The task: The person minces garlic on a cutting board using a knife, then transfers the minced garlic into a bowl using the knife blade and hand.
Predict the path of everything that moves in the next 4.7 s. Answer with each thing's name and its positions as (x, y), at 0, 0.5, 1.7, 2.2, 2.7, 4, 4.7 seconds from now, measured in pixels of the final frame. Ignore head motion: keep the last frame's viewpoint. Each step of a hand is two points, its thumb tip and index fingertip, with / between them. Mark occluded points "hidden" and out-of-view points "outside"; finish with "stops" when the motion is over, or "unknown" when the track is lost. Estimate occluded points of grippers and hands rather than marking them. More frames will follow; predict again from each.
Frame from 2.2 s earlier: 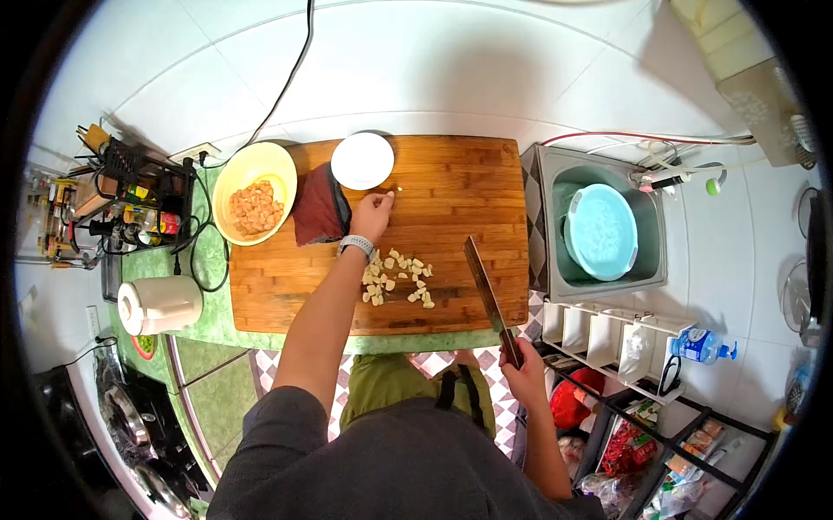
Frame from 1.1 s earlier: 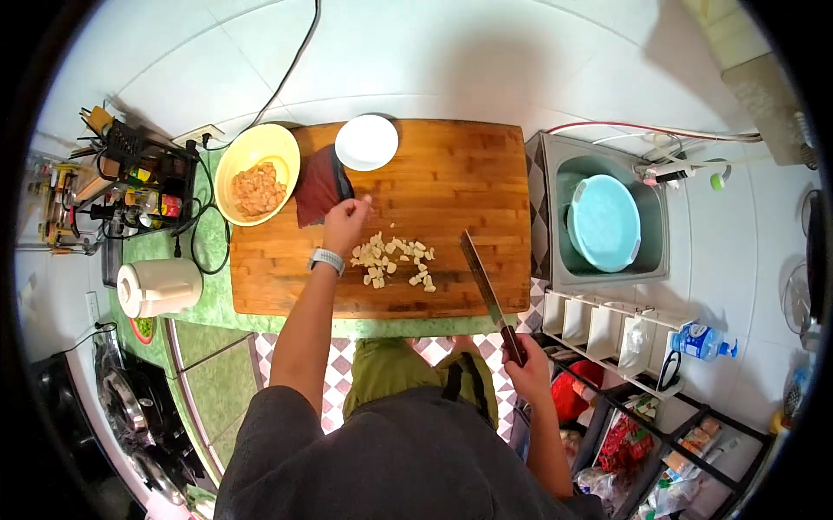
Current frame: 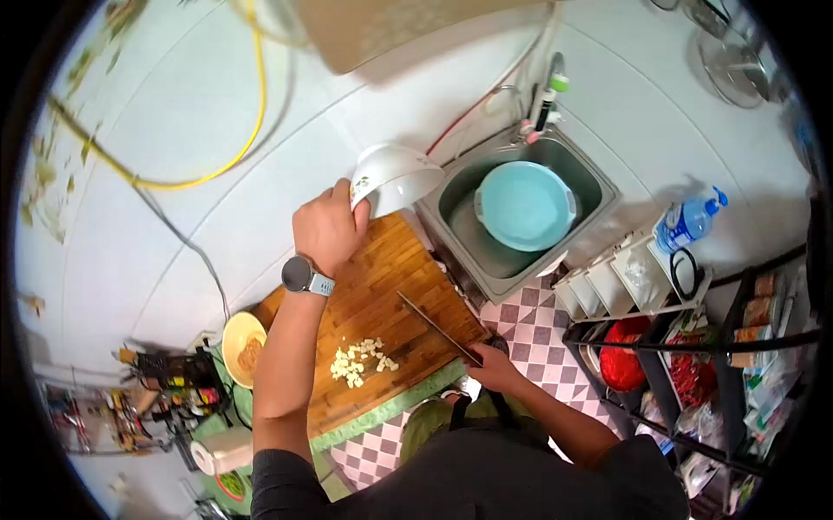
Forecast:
cleaver with dark handle: (440, 329) (451, 309) (419, 333) (410, 345) (353, 359) (366, 335) (374, 349)
small white bowl: (394, 178) (510, 121) (325, 269) (317, 280) stops
pile of chopped garlic: (361, 361) (361, 361) (361, 361) (361, 361) (340, 369) (343, 366) (353, 359)
left hand: (358, 201)/(347, 191) (471, 132)/(460, 114) (328, 278)/(342, 293) (304, 391)/(315, 390) (326, 445)/(330, 440) (361, 464)/(358, 459) (352, 383)/(340, 363)
right hand: (467, 367)/(468, 358) (482, 345)/(481, 338) (450, 377)/(445, 365) (427, 386)/(432, 380) (379, 395)/(382, 386) (396, 352)/(394, 339) (396, 377)/(394, 361)

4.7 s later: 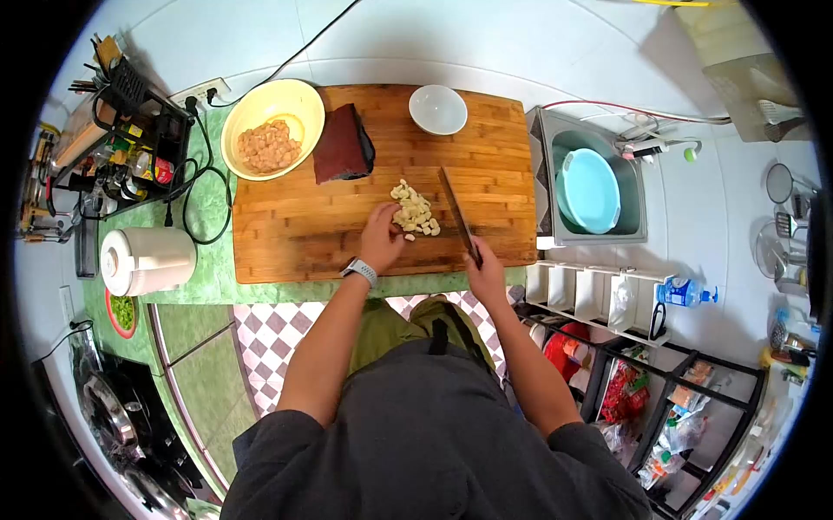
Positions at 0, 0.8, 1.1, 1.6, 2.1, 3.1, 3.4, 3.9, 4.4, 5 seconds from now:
cleaver with dark handle: (458, 214) (439, 215) (428, 246) (428, 209) (412, 216) (422, 204) (419, 202) (410, 205) (425, 198) (426, 199)
left hand: (399, 237)/(398, 208) (314, 335)/(310, 329) (344, 412)/(339, 409) (383, 426)/(380, 421) (330, 414)/(327, 407) (343, 195)/(343, 171) (338, 191)/(341, 169) (324, 199)/(334, 174) (325, 205)/(330, 184) (388, 209)/(391, 198)
right hand: (468, 256)/(472, 238) (462, 245)/(459, 224) (464, 261)/(455, 243) (456, 238)/(452, 224) (438, 251)/(446, 248) (443, 244)/(451, 242) (439, 240)/(448, 241) (427, 246)/(435, 248) (438, 237)/(447, 240) (437, 240)/(445, 244)

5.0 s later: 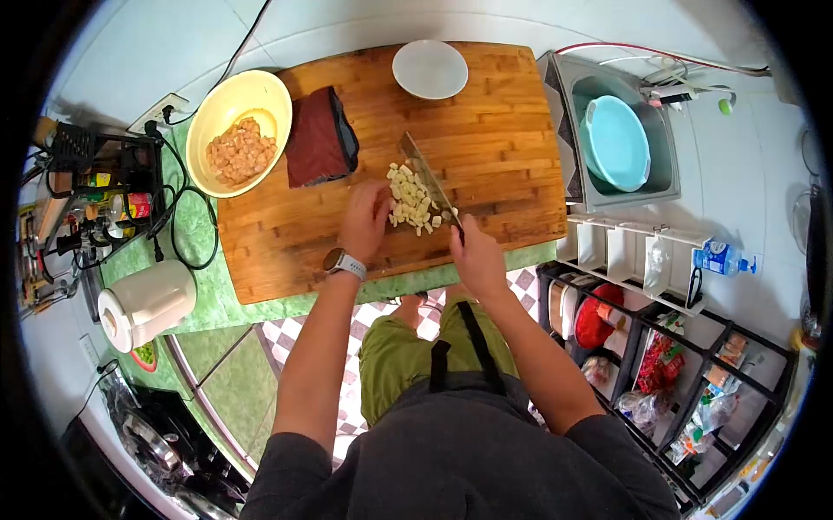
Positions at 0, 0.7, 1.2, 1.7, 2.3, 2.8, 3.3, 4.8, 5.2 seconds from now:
cleaver with dark handle: (431, 181) (415, 185) (397, 200) (404, 201) (417, 177) (408, 182) (403, 193) (417, 180) (413, 175)
left hand: (386, 200)/(387, 187) (308, 226)/(305, 221) stops
right hand: (450, 230)/(460, 232) (436, 236)/(448, 238) (423, 247)/(434, 246) (433, 247)/(442, 244) (442, 223)/(452, 223) (438, 225)/(450, 223) (436, 236)/(446, 233) (446, 224)/(458, 223) (441, 220)/(453, 219)

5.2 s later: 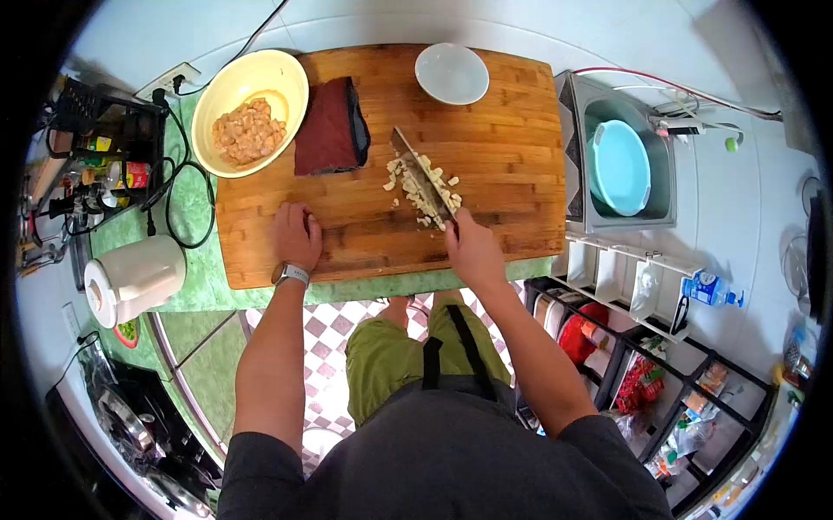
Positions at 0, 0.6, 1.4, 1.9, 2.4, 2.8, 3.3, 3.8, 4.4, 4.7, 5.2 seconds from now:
cleaver with dark handle: (423, 177) (410, 181) (405, 189) (436, 177) (450, 175) (440, 176) (436, 165) (434, 184) (443, 195) stops
right hand: (446, 225)/(457, 225) (436, 231)/(447, 230) (428, 239)/(440, 239) (452, 226)/(463, 229) (465, 222)/(475, 224) (456, 222)/(467, 225) (459, 214)/(471, 215) (460, 231)/(472, 231) (467, 241)/(478, 240) stops

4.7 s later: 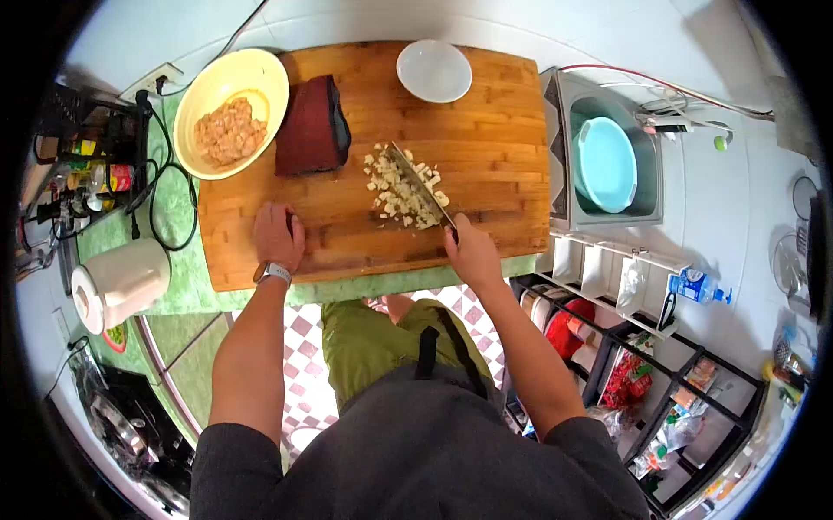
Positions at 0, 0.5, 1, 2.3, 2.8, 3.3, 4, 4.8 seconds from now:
cleaver with dark handle: (422, 186) (426, 189) (462, 199) (411, 181) (408, 161) (400, 161) (376, 166) (381, 174)
left hand: (292, 217)/(287, 211) (292, 217)/(288, 210) (294, 219)/(289, 212) (292, 217)/(290, 212) (294, 218)/(290, 212) (295, 217)/(289, 212) (295, 218)/(291, 212) (333, 178)/(345, 153)
right hand: (451, 230)/(462, 231) (451, 235)/(461, 235) (465, 248)/(474, 255) (459, 212)/(469, 205) (425, 211)/(437, 210) (406, 217)/(417, 218) (380, 221)/(393, 224) (381, 231)/(392, 236)

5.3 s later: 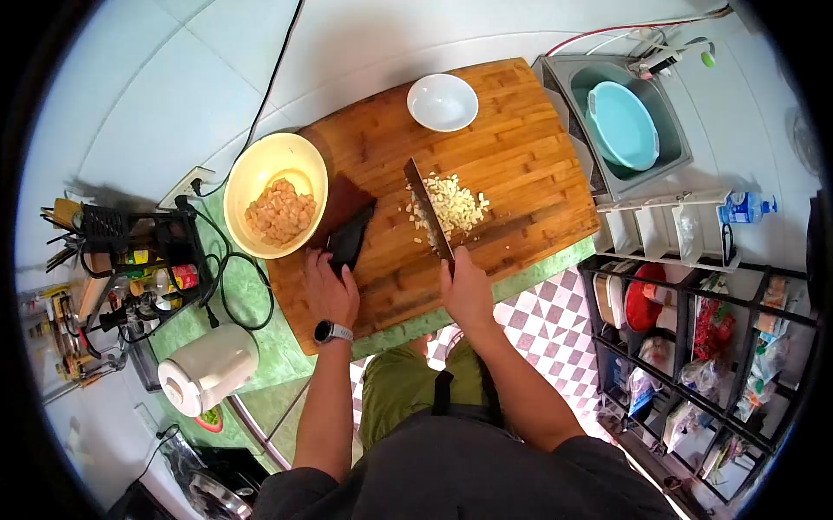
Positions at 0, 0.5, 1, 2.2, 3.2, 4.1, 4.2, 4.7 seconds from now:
cleaver with dark handle: (427, 209) (423, 211) (430, 202) (460, 184) (444, 189) (430, 204) (427, 207) (424, 209)
dark red folded cloth: (342, 225) (327, 255) (318, 282) stops
left hand: (342, 268)/(327, 254) (333, 288)/(330, 274) (348, 286)/(327, 258) stops
right hand: (442, 262)/(454, 264) (442, 258)/(453, 259) (452, 247)/(462, 245) (487, 228)/(497, 227) (476, 234)/(484, 229) (465, 239)/(473, 235) (465, 245)/(475, 240) (463, 248)/(471, 242)

